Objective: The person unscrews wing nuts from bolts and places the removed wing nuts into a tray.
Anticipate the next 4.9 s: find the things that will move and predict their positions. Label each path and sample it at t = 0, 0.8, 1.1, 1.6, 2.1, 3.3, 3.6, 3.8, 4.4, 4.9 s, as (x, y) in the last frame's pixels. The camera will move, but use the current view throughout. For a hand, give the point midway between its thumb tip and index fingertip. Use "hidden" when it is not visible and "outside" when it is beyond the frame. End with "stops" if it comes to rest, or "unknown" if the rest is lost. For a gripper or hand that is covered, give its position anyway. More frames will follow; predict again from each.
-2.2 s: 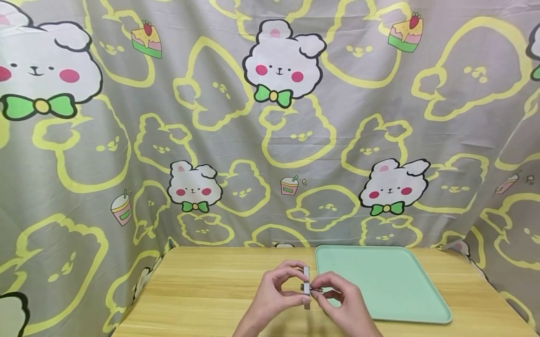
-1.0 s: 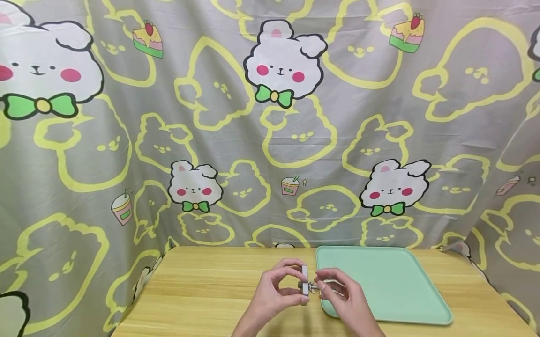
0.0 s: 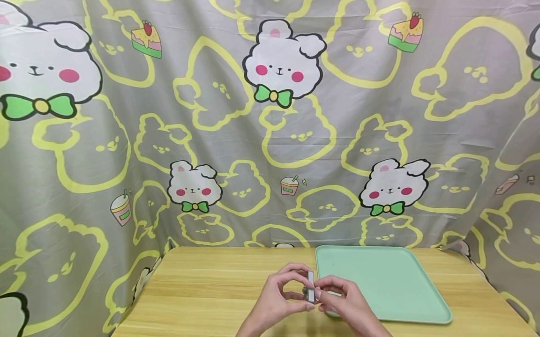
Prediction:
left hand: (315, 299) (306, 289) (307, 289) (306, 291) (312, 297) (309, 291) (308, 291) (307, 291) (309, 293) (311, 297)
right hand: (315, 290) (313, 300) (312, 300) (318, 280) (315, 286) (312, 296) (313, 302) (313, 303) (318, 280) (315, 286)

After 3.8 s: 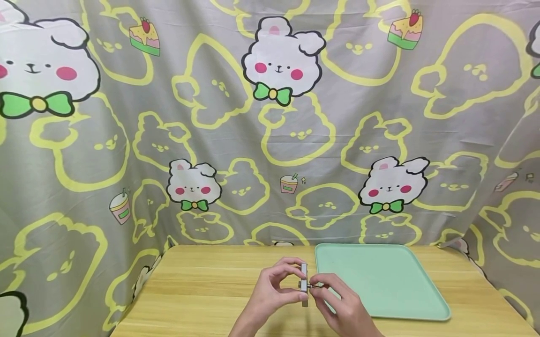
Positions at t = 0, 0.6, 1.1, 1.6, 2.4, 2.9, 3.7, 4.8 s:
right hand: (312, 300) (317, 278) (314, 283) (315, 285) (313, 295) (313, 300) (315, 280) (312, 290)

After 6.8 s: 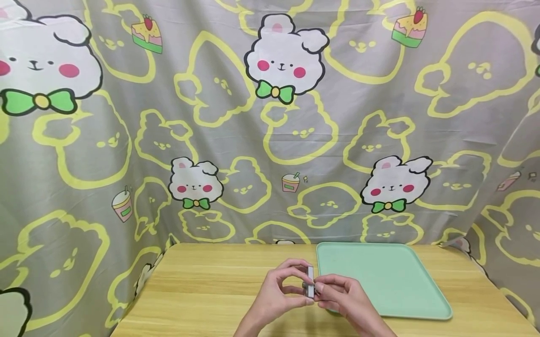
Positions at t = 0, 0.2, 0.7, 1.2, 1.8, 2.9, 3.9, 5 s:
left hand: (313, 294) (314, 295) (311, 291) (308, 287) (306, 286) (313, 293) (307, 287) (310, 289)
right hand: (316, 284) (316, 285) (316, 286) (313, 294) (313, 291) (317, 283) (314, 298) (319, 278)

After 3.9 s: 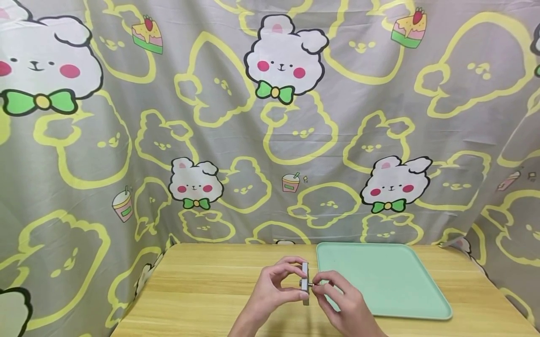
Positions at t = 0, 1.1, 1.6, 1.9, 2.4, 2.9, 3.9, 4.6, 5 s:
right hand: (314, 298) (318, 278) (316, 284) (316, 285) (314, 290) (315, 298) (317, 282) (316, 287) (314, 295)

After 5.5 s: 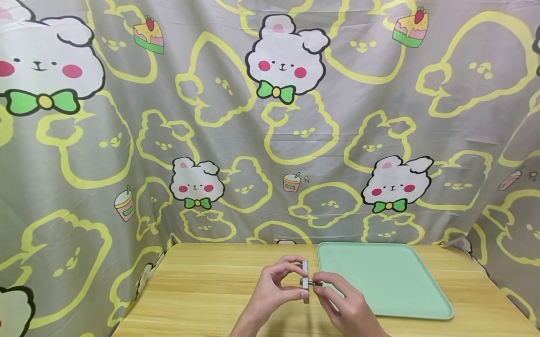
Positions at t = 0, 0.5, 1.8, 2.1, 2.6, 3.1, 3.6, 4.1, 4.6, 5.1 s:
right hand: (315, 298) (318, 279) (314, 288) (314, 293) (316, 298) (320, 277) (317, 282) (316, 285) (314, 288) (314, 294)

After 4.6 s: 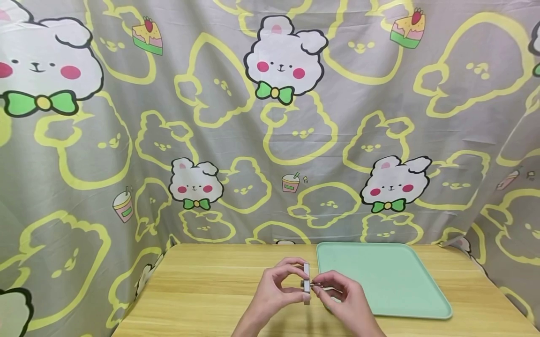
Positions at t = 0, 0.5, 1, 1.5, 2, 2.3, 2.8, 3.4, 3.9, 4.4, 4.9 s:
right hand: (314, 288) (313, 293) (312, 291) (320, 275) (316, 283) (316, 286) (314, 288) (315, 295) (313, 296) (320, 278) (317, 281)

